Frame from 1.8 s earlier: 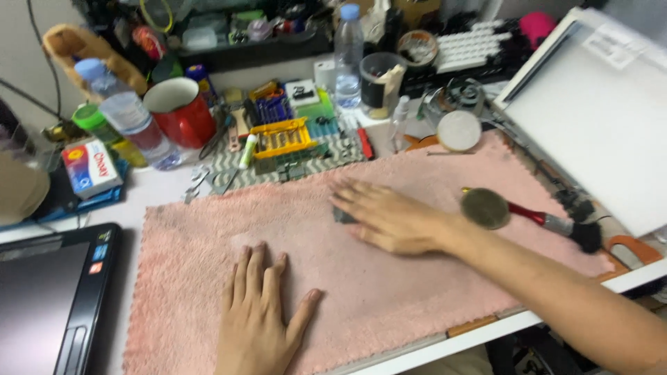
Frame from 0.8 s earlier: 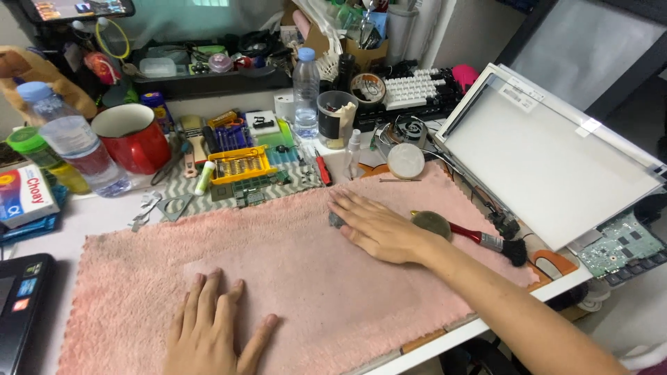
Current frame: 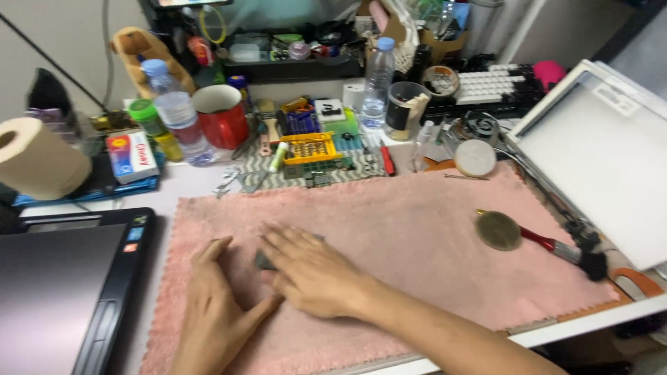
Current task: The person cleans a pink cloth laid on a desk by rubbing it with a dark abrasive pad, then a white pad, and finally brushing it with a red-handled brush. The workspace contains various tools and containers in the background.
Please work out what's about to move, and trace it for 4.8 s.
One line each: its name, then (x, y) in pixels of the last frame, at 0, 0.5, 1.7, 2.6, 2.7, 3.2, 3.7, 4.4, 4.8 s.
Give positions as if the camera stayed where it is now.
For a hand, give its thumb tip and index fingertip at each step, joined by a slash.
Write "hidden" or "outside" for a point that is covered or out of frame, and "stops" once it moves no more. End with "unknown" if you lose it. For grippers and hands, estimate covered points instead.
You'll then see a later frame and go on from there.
gray folded cleaning pad: (273, 254) (382, 223) (318, 259) (404, 238) (356, 250) (340, 265) (354, 258) (427, 242) (273, 304)
left hand: (277, 293)/(226, 240) (297, 302)/(256, 228) (255, 274)/(259, 239) (255, 273)/(275, 255) (253, 273)/(274, 255) (246, 271)/(272, 255) (249, 272)/(272, 256) (248, 268)/(274, 255) (244, 270)/(273, 256)
right hand: (262, 277)/(258, 238) (375, 230)/(380, 205) (304, 292)/(305, 250) (393, 249)/(408, 223) (348, 267)/(354, 241) (354, 289)/(337, 269) (348, 283)/(353, 246) (423, 257)/(431, 226) (262, 336)/(261, 284)

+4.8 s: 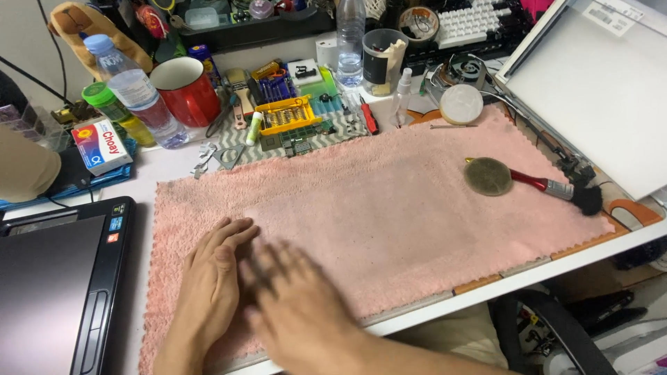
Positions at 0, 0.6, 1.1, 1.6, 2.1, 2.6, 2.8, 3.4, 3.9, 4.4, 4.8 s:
gray folded cleaning pad: (263, 276) (434, 204) (438, 206) (442, 207) (452, 179) (465, 151) stops
round white pad: (461, 103) (461, 103) (461, 103) (461, 103) (461, 103) (459, 101) (431, 118) (267, 223) (279, 210) (279, 213) (294, 211)
left hand: (224, 246)/(257, 230) (226, 244)/(257, 231) (223, 248)/(256, 230) (222, 248)/(252, 233) (251, 253)/(254, 228) (261, 252)/(260, 238) (257, 246)/(255, 240) (238, 244)/(233, 240) (278, 263)/(234, 218) (279, 267)/(272, 240) (301, 288)/(276, 256)
right hand: (252, 308)/(247, 259) (431, 224)/(430, 190) (237, 333)/(236, 284) (444, 230)/(445, 193) (448, 185)/(439, 151) (444, 119)/(450, 86) (419, 135)/(423, 99) (274, 243)/(255, 231) (286, 227)/(271, 220) (285, 233)/(262, 219) (301, 234)/(277, 222)

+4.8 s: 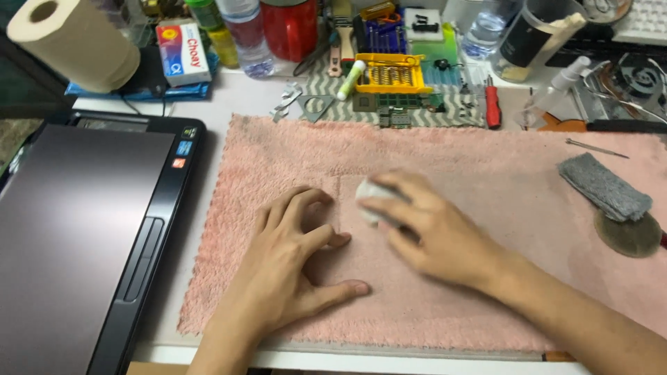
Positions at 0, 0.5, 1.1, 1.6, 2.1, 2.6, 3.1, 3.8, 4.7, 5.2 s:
round white pad: (379, 201) (412, 217) (427, 203) (445, 220) (474, 212) (468, 199) (489, 218) (522, 234) (485, 251) (456, 254)
translucent plastic sheet: (453, 255) (453, 255) (453, 255) (453, 255) (456, 263) (443, 264) (447, 263) (446, 256) stops
left hand: (368, 295)/(344, 244) (360, 294)/(343, 249) (362, 291)/(358, 218) (359, 291)/(349, 221) (340, 298)/(336, 228) (331, 303)/(329, 227) (336, 302)/(331, 229) (336, 303)/(329, 217) (339, 301)/(331, 214) (345, 303)/(334, 215)
right hand: (378, 228)/(354, 205) (413, 242)/(387, 226) (420, 225)/(401, 208) (449, 244)/(422, 230) (469, 236)/(444, 216) (454, 222)/(435, 199) (479, 244)/(458, 218) (506, 254)/(486, 231) (475, 272)/(452, 247) (456, 276)/(430, 243)

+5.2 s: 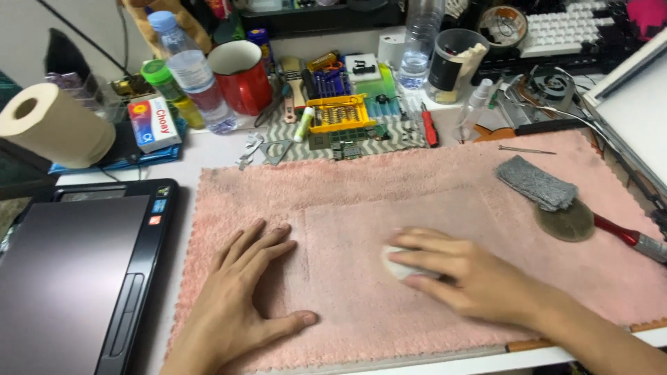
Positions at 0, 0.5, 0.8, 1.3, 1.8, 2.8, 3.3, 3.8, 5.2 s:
round white pad: (404, 262) (386, 264) (342, 257) (344, 276) (328, 270) (293, 291) (327, 301) (359, 275) (400, 251)
translucent plastic sheet: (401, 269) (401, 269) (401, 269) (401, 269) (401, 269) (401, 269) (401, 269) (401, 269) (400, 255)
left hand: (315, 325)/(295, 245) (317, 327)/(296, 245) (314, 326)/(295, 246) (317, 323)/(297, 242) (311, 330)/(283, 233) (308, 348)/(280, 231) (315, 347)/(283, 228) (315, 351)/(286, 230) (299, 344)/(303, 235)
right hand: (410, 283)/(383, 256) (389, 283)/(362, 264) (340, 284)/(321, 260) (348, 301)/(325, 278) (339, 291)/(315, 273) (304, 313)/(272, 295) (338, 319)/(310, 307) (369, 286)/(340, 282) (432, 270)/(389, 262)

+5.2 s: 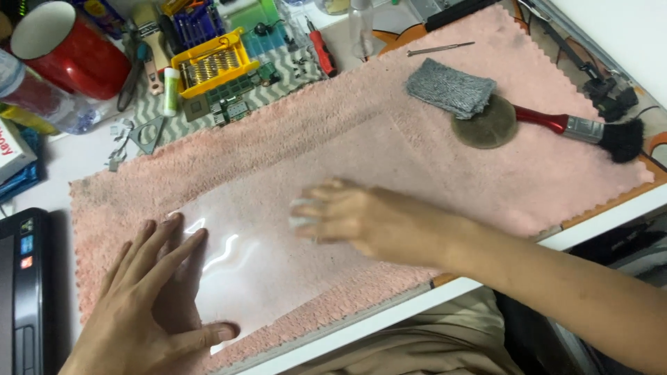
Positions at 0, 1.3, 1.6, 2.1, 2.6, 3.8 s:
round white pad: (307, 217) (376, 230) (385, 201) (319, 237) (251, 310) (278, 255)
translucent plastic sheet: (313, 219) (308, 231) (293, 243) stops
left hand: (231, 340)/(200, 229) (241, 334)/(193, 231) (240, 339)/(191, 237) (204, 289)/(190, 237) (199, 275)/(187, 246) (239, 345)/(190, 235)
right hand: (349, 226)/(294, 235) (400, 255)/(363, 233) (401, 225)/(375, 206) (323, 265)/(302, 242) (258, 334)/(229, 323) (266, 286)/(258, 258)

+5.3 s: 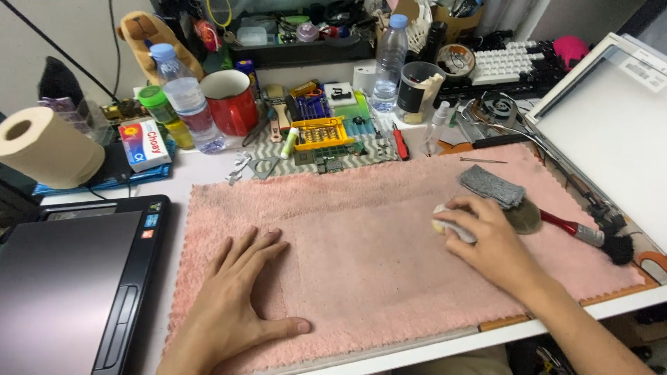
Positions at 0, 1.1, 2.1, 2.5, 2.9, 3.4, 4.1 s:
round white pad: (452, 223) (443, 187) (442, 167) (426, 167) stops
translucent plastic sheet: (370, 266) (373, 264) (386, 256) (369, 248) (384, 259) (379, 251) (364, 256)
left hand: (310, 333)/(287, 243) (313, 288)/(297, 286) (307, 281)/(261, 220) (253, 249)/(271, 233) (266, 254)/(275, 235) (252, 263)/(261, 236) (239, 255)/(249, 245)
right hand: (442, 240)/(434, 217) (432, 199)/(427, 176) (438, 177)/(433, 160) (462, 172)/(450, 161) (505, 214)/(483, 192) (497, 225)/(479, 196) (497, 230)/(479, 200)

